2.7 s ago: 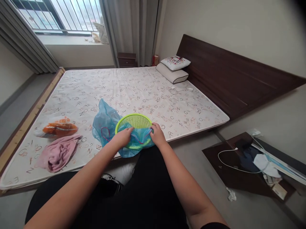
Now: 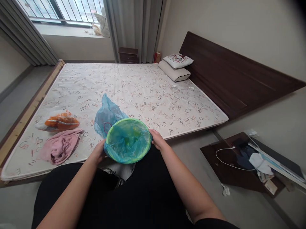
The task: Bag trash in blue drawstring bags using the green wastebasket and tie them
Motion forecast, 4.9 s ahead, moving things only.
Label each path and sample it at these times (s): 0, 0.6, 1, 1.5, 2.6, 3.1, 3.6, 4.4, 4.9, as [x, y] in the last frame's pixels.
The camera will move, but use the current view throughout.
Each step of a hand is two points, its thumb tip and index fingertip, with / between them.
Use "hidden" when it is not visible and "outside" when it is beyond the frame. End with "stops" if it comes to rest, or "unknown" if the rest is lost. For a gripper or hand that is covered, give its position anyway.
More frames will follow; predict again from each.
orange and white plastic wrapper: [59, 122] [59, 122] [59, 122] [59, 122] [59, 122] [66, 119] [76, 115] [128, 138] [128, 149]
left hand: [111, 138]/[114, 139] [108, 143]/[108, 140] unknown
right hand: [148, 129]/[147, 131] [151, 141]/[152, 140] [142, 145]/[143, 143] [135, 156]/[135, 152] [158, 140]/[159, 138] [160, 136]/[160, 136] [159, 137]/[157, 137] [159, 138]/[156, 138] [140, 153]/[138, 144]

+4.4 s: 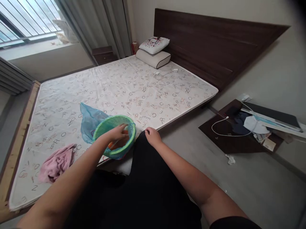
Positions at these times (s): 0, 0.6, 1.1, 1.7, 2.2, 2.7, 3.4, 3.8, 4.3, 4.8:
green plastic wastebasket: [114, 137] [114, 137] [114, 142] [116, 144] [111, 149] [119, 152] [118, 159] [116, 160] [109, 161] [85, 177]
blue drawstring bag: [115, 139] [115, 139] [116, 142] [115, 146] [114, 148] [122, 151] [123, 155] [122, 155] [120, 154] [112, 165]
orange and white plastic wrapper: [117, 140] [113, 151] stops
left hand: [125, 135]/[127, 127] [124, 164]/[124, 164] [118, 157]/[118, 159] [96, 169]/[99, 165] [101, 166]/[95, 157] [107, 164]/[98, 154] [106, 165]/[99, 154] [106, 164]/[99, 154] [105, 165]/[101, 154] [107, 168]/[107, 164]
right hand: [146, 131]/[144, 132] [128, 151]/[124, 143] [122, 160]/[123, 156] [113, 169]/[112, 164] [110, 173]/[108, 170] unknown

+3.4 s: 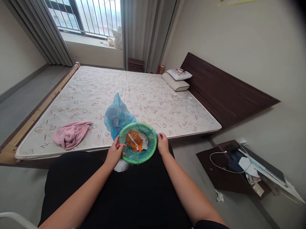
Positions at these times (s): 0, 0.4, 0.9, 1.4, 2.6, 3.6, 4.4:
green plastic wastebasket: [138, 143] [137, 143] [137, 140] [122, 142] [122, 142] [122, 142] [124, 146]
blue drawstring bag: [138, 144] [137, 144] [137, 141] [131, 146] [128, 141] [129, 139] [124, 141]
left hand: [124, 145]/[118, 136] [123, 145]/[118, 136] [126, 144]/[120, 136] [128, 147]/[125, 145] [134, 153]/[133, 150] [127, 148]/[128, 149] [111, 127]/[112, 127]
right hand: [158, 134]/[157, 135] [155, 139]/[154, 137] [158, 134]/[159, 132] [142, 149]/[142, 147] [133, 152]/[130, 144] [131, 159]/[127, 146] [133, 157]/[130, 152]

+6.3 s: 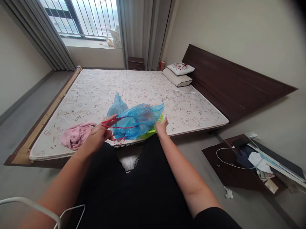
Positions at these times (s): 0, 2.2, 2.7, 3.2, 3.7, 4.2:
green plastic wastebasket: [152, 127] [149, 121] stops
blue drawstring bag: [136, 122] [115, 120] [106, 115] [100, 112] [96, 110] [96, 110]
left hand: [110, 123]/[117, 116] [104, 133]/[108, 132] unknown

